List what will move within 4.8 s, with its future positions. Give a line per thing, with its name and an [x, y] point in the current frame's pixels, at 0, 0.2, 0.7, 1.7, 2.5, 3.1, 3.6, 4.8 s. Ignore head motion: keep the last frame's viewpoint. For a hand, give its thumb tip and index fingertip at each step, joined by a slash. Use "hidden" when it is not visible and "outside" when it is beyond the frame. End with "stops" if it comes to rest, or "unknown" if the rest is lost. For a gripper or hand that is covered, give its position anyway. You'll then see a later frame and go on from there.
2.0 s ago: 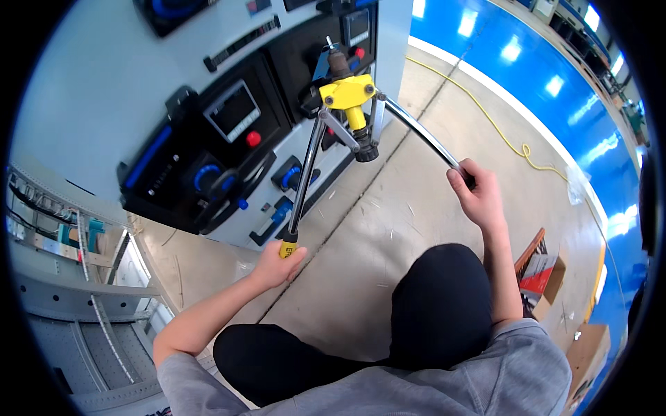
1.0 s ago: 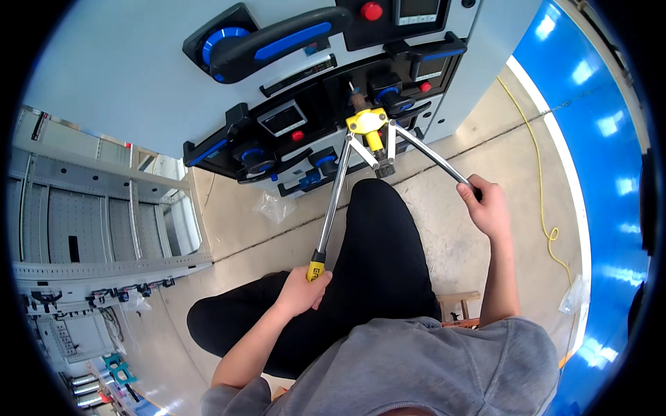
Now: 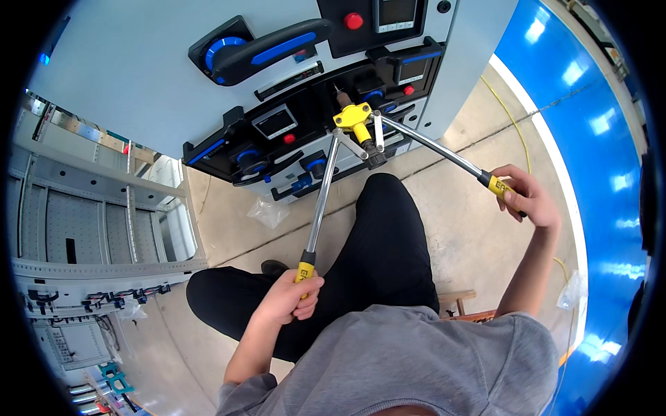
left hand: [322, 278]/[313, 287] [271, 262]/[275, 266] [265, 245]/[266, 247] [302, 267]/[295, 280] [298, 269]/[294, 275] [296, 273]/[288, 276] [293, 273]/[291, 274] [339, 247]/[325, 271]
right hand: [502, 195]/[492, 178] [508, 185]/[503, 167] [502, 141]/[499, 138] [348, 134]/[354, 126] [345, 111]/[355, 101] [371, 103]/[369, 90] [358, 107]/[370, 91] [547, 182]/[536, 159]

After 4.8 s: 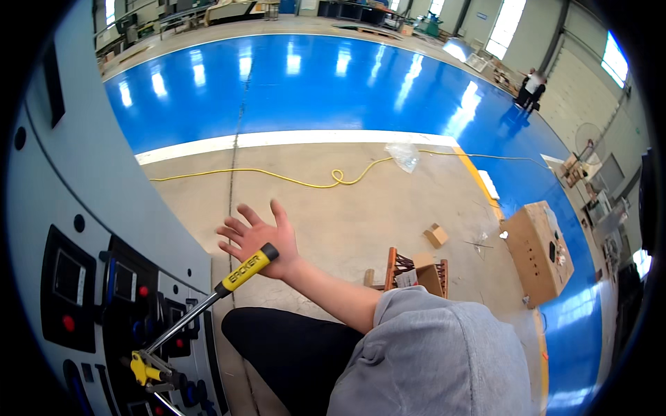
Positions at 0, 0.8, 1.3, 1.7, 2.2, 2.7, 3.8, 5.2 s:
yellow long-handled rivet gun: [145, 369] [149, 368] [139, 376] [139, 379] [139, 370] [149, 331] [194, 289] [243, 281]
left hand: outside [267, 410]/outside outside outside outside/[300, 411] [284, 396]/[306, 399] [212, 407]/[207, 413] [231, 399]/[226, 411]
right hand: [268, 200]/[239, 209] [359, 393]/[353, 404] [232, 161]/[232, 195] [248, 180]/[262, 203] [315, 366]/[332, 375] [317, 383]/[291, 369] [240, 278]/[244, 264] [282, 252]/[270, 251]

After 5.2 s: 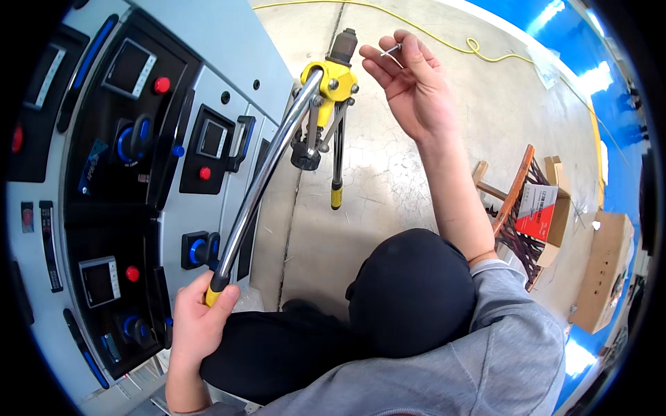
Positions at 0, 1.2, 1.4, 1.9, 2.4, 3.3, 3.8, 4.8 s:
yellow long-handled rivet gun: [328, 86] [366, 104] [353, 88] [267, 49] [219, 55] [175, 164] [169, 159] [151, 156]
silver blind rivet: [391, 51] [402, 50] [383, 24] outside outside [126, 146] [125, 143] [111, 142]
left hand: [237, 287]/[223, 304] [252, 294]/[234, 307] [246, 289]/[232, 304] [208, 280]/[202, 291] [199, 299]/[195, 312] [271, 343]/[300, 353] [258, 335]/[282, 348] [235, 343]/[269, 357]
right hand: [417, 43]/[393, 38] [415, 36]/[388, 28] [449, 46]/[378, 28] [392, 70]/[401, 77] [333, 90]/[344, 93] [354, 125]/[383, 120] [347, 123]/[378, 119] [354, 116]/[393, 113]

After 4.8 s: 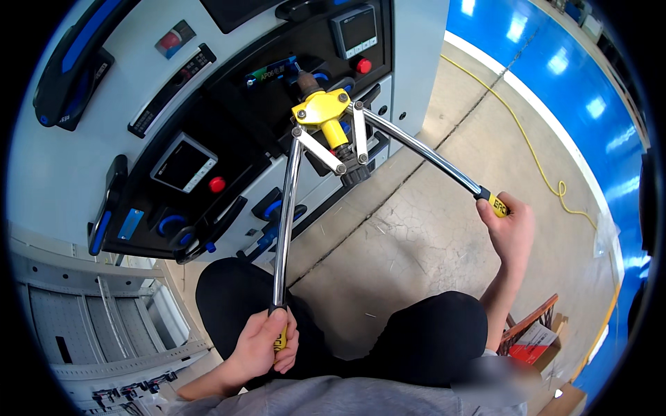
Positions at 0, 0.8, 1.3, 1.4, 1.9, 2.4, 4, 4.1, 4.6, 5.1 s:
yellow long-handled rivet gun: [323, 110] [325, 101] [323, 90] [327, 97] [326, 104] [328, 97] [308, 46] [298, 18] [318, 67] [317, 62]
silver blind rivet: [297, 67] [294, 57] [293, 43] [298, 52] [294, 59] [295, 56] hidden hidden hidden hidden
left hand: [278, 307]/[290, 335] [300, 306]/[313, 331] [299, 297]/[311, 321] [304, 299]/[315, 323] [302, 304]/[313, 329] [307, 302]/[321, 328] [187, 297]/[169, 297] [171, 289]/[152, 291] [240, 294]/[228, 289] [286, 293]/[271, 319]
right hand: [477, 202]/[497, 217] [481, 179]/[503, 194] [465, 171]/[484, 184] [467, 175]/[487, 188] [477, 180]/[498, 194] [487, 172]/[507, 187] [570, 4]/[563, 8] unknown

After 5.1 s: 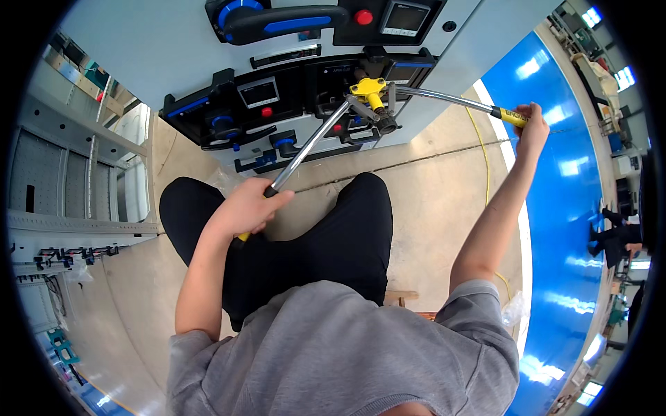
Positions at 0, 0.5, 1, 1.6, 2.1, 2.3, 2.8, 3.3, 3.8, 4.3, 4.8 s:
yellow long-handled rivet gun: [368, 89] [370, 93] [361, 94] [366, 92] [364, 93] [373, 91] [534, 140] [489, 181] [469, 142] [460, 185] [421, 198]
left hand: [290, 192]/[270, 205] [327, 197]/[314, 227] [379, 213]/[368, 229] [307, 192]/[281, 210] [338, 197]/[339, 225] [367, 219]/[360, 241] [377, 172]/[355, 165] [355, 164]/[337, 160] [359, 166]/[343, 172] [365, 185]/[347, 185] [338, 193]/[322, 195]
right hand: [538, 105]/[525, 113] [491, 189]/[488, 219] [457, 234]/[458, 239] [508, 132]/[506, 154] [436, 229]/[424, 252] [382, 249]/[378, 264] [500, 234]/[502, 241] [477, 205]/[477, 211] [415, 297]/[411, 292] [401, 338]/[407, 342] [411, 343]/[411, 337]

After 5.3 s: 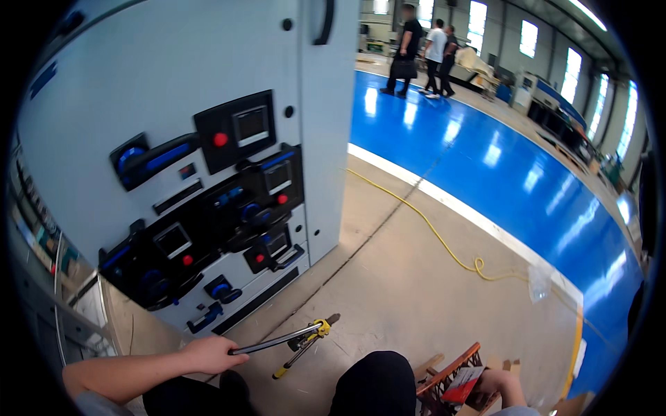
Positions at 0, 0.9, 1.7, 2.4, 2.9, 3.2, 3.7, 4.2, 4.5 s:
yellow long-handled rivet gun: [319, 329] [298, 331] [258, 336] [269, 350] [268, 350] [243, 352] [228, 357] stops
silver blind rivet: hidden hidden [276, 339] [261, 331] [251, 326] [246, 323] [227, 327] [221, 332] [222, 330]
left hand: [245, 359]/[231, 359] [245, 368]/[240, 372] [233, 387]/[228, 394] [231, 393]/[227, 399] [233, 396]/[231, 403] [218, 400]/[218, 408] [215, 400]/[217, 411] stops
right hand: [468, 390]/[468, 386] [424, 385]/[425, 386] [284, 332]/[274, 331] [257, 316]/[252, 326] [253, 325]/[246, 326] [278, 340]/[282, 339] [244, 334]/[253, 330] [228, 303]/[231, 306] [213, 308]/[212, 304]

